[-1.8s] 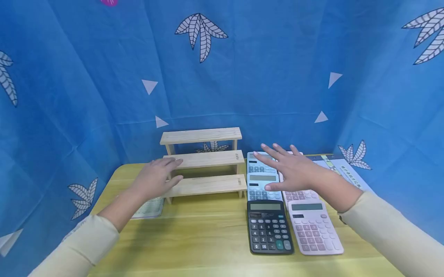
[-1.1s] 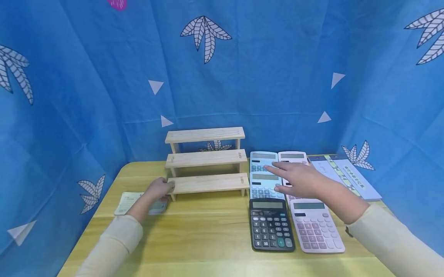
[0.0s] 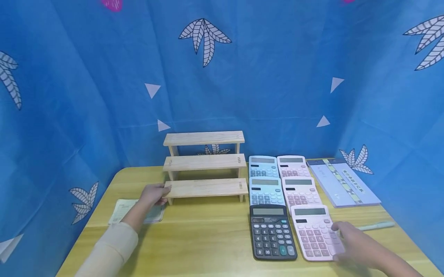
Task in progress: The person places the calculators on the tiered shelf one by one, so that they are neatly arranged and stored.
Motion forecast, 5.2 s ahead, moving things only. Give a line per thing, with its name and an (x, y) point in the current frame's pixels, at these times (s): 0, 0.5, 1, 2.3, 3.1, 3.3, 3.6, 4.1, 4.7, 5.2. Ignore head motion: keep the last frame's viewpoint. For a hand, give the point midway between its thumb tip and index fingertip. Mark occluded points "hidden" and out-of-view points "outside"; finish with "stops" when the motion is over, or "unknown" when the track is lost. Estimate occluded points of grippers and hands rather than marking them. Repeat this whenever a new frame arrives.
pink calculator: (317, 232) (318, 232) (318, 230) (303, 181) (211, 135) (197, 132) (191, 131) stops
right hand: (331, 240) (337, 250) (341, 249) (327, 199) (228, 146) (214, 142) (206, 142) (204, 145) (203, 146) (215, 161)

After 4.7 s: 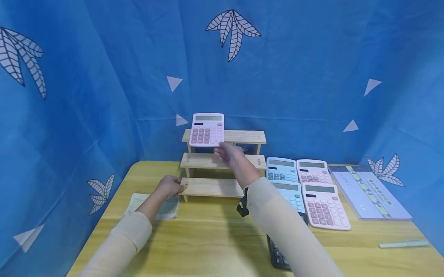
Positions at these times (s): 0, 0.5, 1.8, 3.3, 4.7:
black calculator: (277, 252) (277, 252) (277, 252) (297, 246) (293, 239)
right hand: (222, 145) (235, 161) (307, 218) (315, 258) (315, 255)

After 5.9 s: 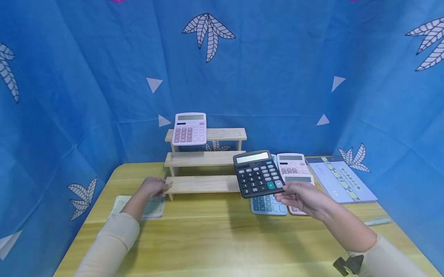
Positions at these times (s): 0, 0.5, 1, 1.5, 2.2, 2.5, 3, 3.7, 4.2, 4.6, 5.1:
black calculator: (259, 173) (239, 144) (228, 128) (223, 130) stops
pink calculator: (300, 182) (300, 182) (300, 182) (300, 182) (300, 182) (300, 182) (300, 182) (300, 182) (300, 182) (313, 206) (306, 197)
right hand: (281, 189) (259, 158) (247, 140) (241, 142) (245, 145) (256, 146) (280, 167) (309, 191) (319, 208) (320, 213) (320, 212)

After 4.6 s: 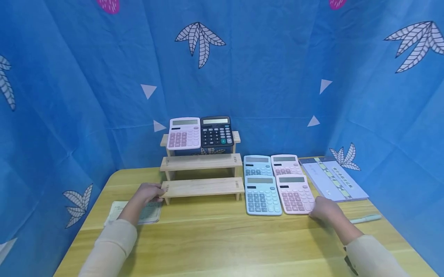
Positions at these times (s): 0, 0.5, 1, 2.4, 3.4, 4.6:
pink calculator: (296, 195) (293, 191) (295, 189) (258, 167) (209, 158) (186, 160)
right hand: (314, 211) (314, 211) (315, 207) (280, 181) (228, 167) (199, 171)

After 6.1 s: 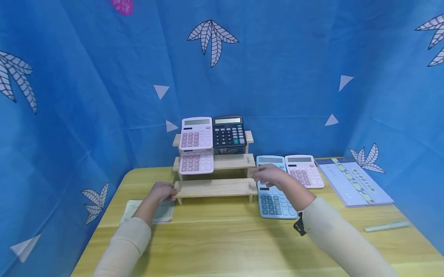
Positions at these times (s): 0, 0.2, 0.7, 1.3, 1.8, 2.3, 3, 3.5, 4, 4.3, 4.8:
light blue calculator: (275, 200) (275, 200) (275, 200) (277, 198) (278, 196) (275, 196) (283, 183) (272, 170) (245, 171) (237, 165) (232, 160)
right hand: (253, 175) (266, 179) (293, 199) (294, 215) (297, 213) (290, 210) (301, 192) (293, 181) (267, 181) (257, 178) (248, 170)

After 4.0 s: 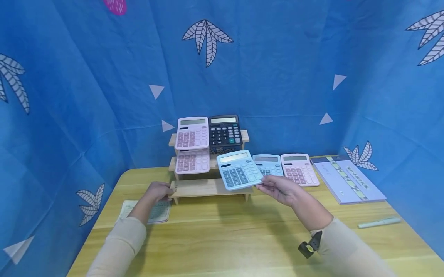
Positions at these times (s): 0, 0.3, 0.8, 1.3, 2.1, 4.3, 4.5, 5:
light blue calculator: (240, 170) (233, 164) (228, 159) stops
right hand: (262, 180) (253, 177) (244, 169) stops

